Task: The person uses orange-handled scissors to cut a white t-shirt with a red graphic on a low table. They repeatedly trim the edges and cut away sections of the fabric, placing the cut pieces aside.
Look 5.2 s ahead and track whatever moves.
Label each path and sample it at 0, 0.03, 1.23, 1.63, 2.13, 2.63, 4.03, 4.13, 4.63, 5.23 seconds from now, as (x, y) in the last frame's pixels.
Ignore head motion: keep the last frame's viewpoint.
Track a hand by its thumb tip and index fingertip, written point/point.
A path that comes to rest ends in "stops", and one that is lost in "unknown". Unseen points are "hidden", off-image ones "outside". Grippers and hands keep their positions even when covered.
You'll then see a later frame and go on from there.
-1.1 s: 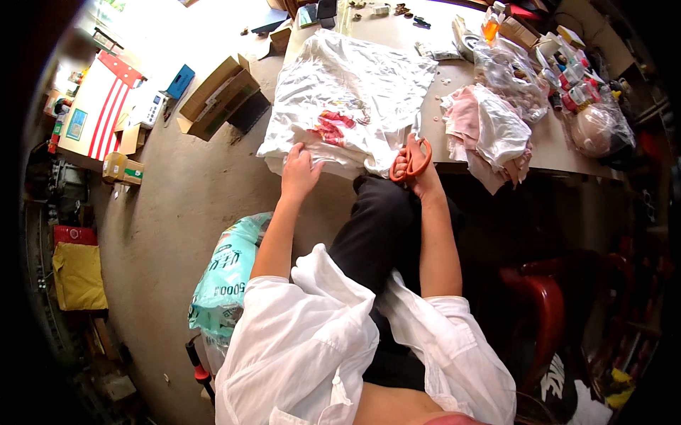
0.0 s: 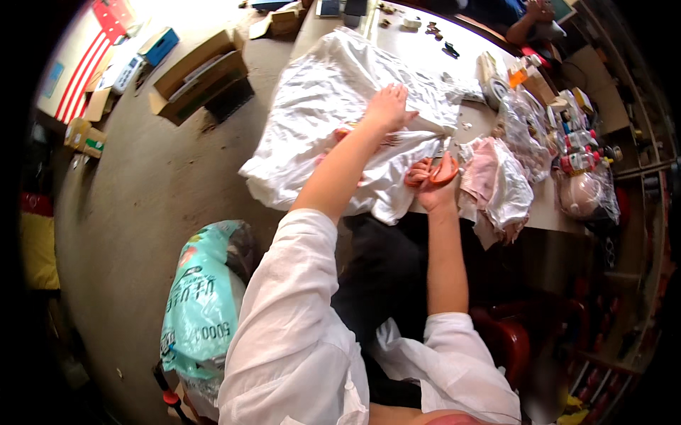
orange-handled scissors: (436, 165) (436, 165) (449, 151) (457, 158) (443, 188) (431, 178) (435, 176) (438, 171) (434, 171) (441, 166)
left hand: (415, 113)/(403, 89) (417, 109)/(406, 85) (410, 84)/(409, 70) (380, 175)/(380, 145) (423, 171)/(410, 152) (387, 138)/(383, 138) (418, 145)/(420, 139) (416, 148)/(419, 140) (421, 144)/(422, 139) (425, 150)/(421, 149)
right hand: (448, 151)/(429, 163) (447, 152)/(428, 163) (463, 140)/(443, 146) (472, 145)/(445, 155) (452, 173)/(432, 185) (445, 162)/(416, 176) (450, 156)/(422, 178) (452, 151)/(425, 176) (450, 152)/(424, 177) (457, 149)/(428, 168)

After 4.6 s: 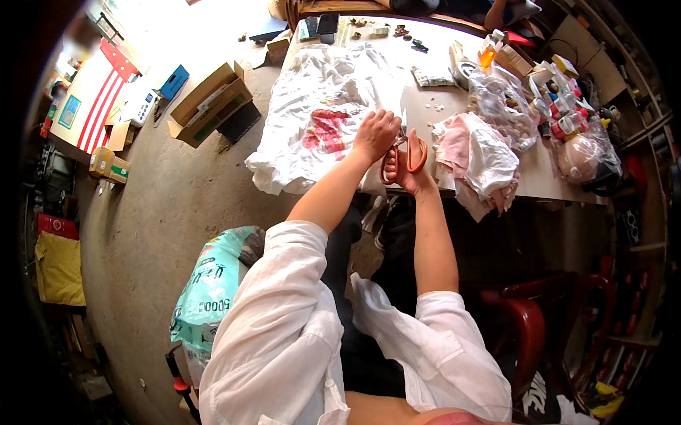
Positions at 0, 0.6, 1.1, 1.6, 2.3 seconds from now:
left hand: (393, 129)/(393, 124) (397, 133)/(394, 134) (388, 136)/(383, 135) (397, 127)/(398, 126) (389, 138)/(387, 139)

